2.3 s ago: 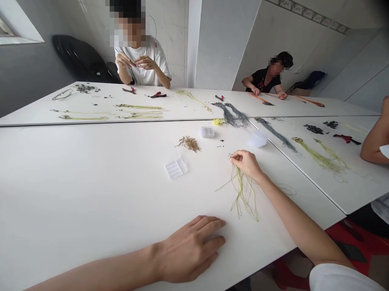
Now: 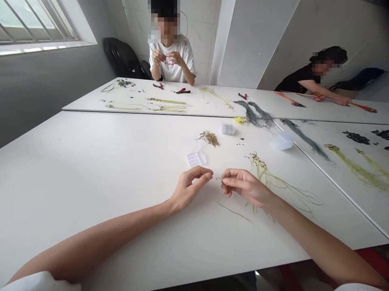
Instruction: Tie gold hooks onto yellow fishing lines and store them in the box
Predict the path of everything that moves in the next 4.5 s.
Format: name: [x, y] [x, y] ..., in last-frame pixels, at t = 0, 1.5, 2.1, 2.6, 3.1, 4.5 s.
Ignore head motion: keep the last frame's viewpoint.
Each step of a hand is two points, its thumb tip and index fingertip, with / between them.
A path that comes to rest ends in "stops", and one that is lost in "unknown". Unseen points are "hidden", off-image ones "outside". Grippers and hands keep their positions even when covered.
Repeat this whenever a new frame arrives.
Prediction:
single yellow fishing line: [224, 198] [225, 202] [222, 205] [230, 200] [229, 197] [219, 208]
small gold hook: hidden hidden hidden [218, 156] [216, 175] [215, 183]
left hand: [210, 175]/[213, 178] [206, 142]/[205, 144] [205, 141]/[203, 145] [217, 156]/[216, 160] [216, 178]/[213, 186] [214, 182]/[214, 189]
right hand: [225, 181]/[223, 183] [222, 191]/[222, 194] [215, 187]/[214, 189] [225, 176]/[223, 178] [222, 178]/[220, 181] [218, 185]/[217, 188]

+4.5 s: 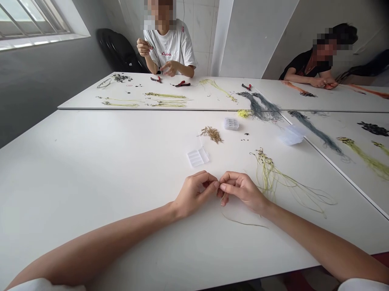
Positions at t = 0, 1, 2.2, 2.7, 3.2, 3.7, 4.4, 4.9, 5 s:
single yellow fishing line: [224, 212] [232, 212] [237, 213] [235, 210] [240, 210] [241, 211] [232, 192] [226, 193] [226, 193]
left hand: [218, 183]/[217, 191] [213, 183]/[216, 185] [213, 182]/[216, 184] [214, 177]/[213, 184] [217, 187]/[224, 182] [216, 188]/[222, 193] [215, 181]/[217, 187] stops
right hand: [222, 187]/[221, 189] [220, 188]/[219, 193] [222, 190]/[217, 196] [223, 191]/[218, 197] [225, 191]/[221, 198] [222, 194]/[221, 200] [228, 191]/[219, 177] [223, 186]/[222, 189] [224, 185]/[223, 190]

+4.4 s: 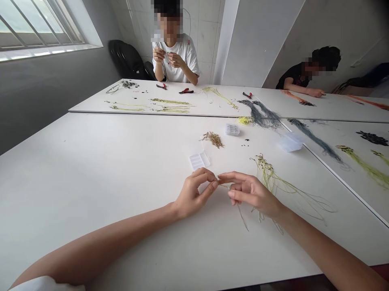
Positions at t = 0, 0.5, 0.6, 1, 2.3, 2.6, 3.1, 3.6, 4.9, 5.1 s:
single yellow fishing line: [232, 194] [227, 195] [227, 196] [227, 195] [225, 191] [223, 185] [223, 189] [223, 187] [226, 186] [226, 184]
small gold hook: [218, 180] [219, 185] [220, 186] [221, 187] [222, 191] [219, 185] [221, 188] [220, 186] [222, 190] [222, 189]
left hand: [216, 183]/[218, 189] [216, 184]/[218, 188] [217, 185]/[219, 189] [219, 187]/[221, 191] [219, 190]/[219, 198] [216, 184]/[216, 192] [219, 188]/[219, 194] [217, 188]/[218, 194] [222, 186]/[225, 186] [222, 188]/[223, 180]
right hand: [229, 193]/[220, 179] [224, 188]/[223, 191] [225, 187]/[224, 192] [225, 187]/[226, 193] [231, 187]/[236, 191] [228, 186]/[233, 191] [226, 188]/[227, 192] [228, 188]/[230, 193] [232, 190]/[231, 194] [233, 189]/[233, 193]

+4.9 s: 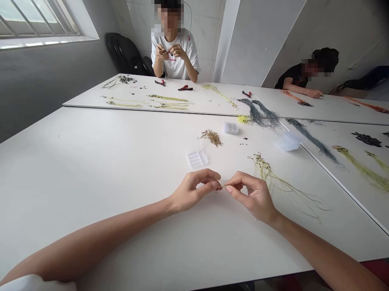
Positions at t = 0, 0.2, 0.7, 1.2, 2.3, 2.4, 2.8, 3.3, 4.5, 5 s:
small gold hook: [219, 188] [219, 188] [220, 198] [220, 197] [219, 193] [220, 190] [221, 187] [218, 191] [219, 185] [219, 185]
left hand: [220, 184]/[222, 184] [219, 186]/[220, 178] [217, 200]/[226, 199] [215, 196]/[225, 191] [216, 194]/[224, 192] [214, 190]/[220, 188] [214, 187]/[216, 183] [214, 189]/[218, 190] [216, 188]/[219, 187] [218, 188]/[221, 189]
right hand: [229, 189]/[227, 192] [230, 187]/[230, 191] [222, 203]/[225, 208] [222, 199]/[223, 202] [221, 195]/[221, 201] [222, 192]/[222, 197] [224, 189]/[221, 193] [222, 193]/[219, 197] [223, 187]/[220, 191] [222, 188]/[221, 190]

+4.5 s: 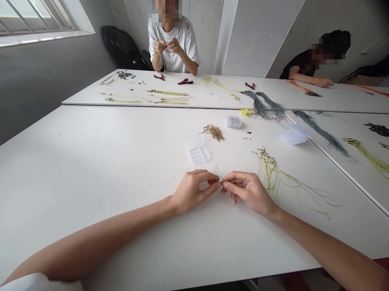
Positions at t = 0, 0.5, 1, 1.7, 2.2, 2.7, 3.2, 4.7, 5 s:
single yellow fishing line: [221, 179] [221, 179] [224, 178] [224, 177] [224, 178] [225, 180] [225, 178] [229, 174] [229, 174]
small gold hook: [221, 181] [221, 182] [225, 180] [224, 178] [224, 180] [225, 182] [225, 180] [228, 174] [228, 174]
left hand: [219, 185]/[221, 183] [221, 185]/[224, 185] [225, 180]/[228, 183] [222, 181]/[226, 179] [221, 183]/[227, 180] [225, 180]/[226, 186] [225, 178]/[228, 185] [230, 184]/[229, 197] [230, 184]/[226, 197]
right hand: [226, 184]/[223, 188] [225, 184]/[223, 187] [227, 182]/[225, 187] [228, 181]/[228, 186] [227, 182]/[227, 187] [228, 183]/[228, 188] [227, 184]/[227, 188] [230, 179]/[230, 181] [231, 180]/[230, 183]

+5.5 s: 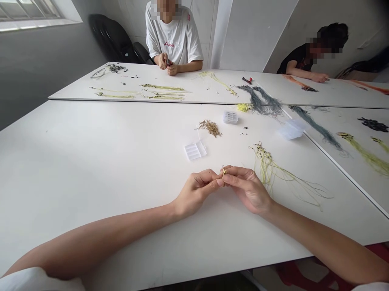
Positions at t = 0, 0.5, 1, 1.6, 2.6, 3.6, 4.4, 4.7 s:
left hand: [224, 181]/[225, 192] [218, 171]/[220, 175] [219, 175]/[220, 181] [218, 170]/[222, 179] [223, 177]/[224, 188] [218, 171]/[218, 177] [217, 176]/[219, 167] [216, 172]/[217, 174]

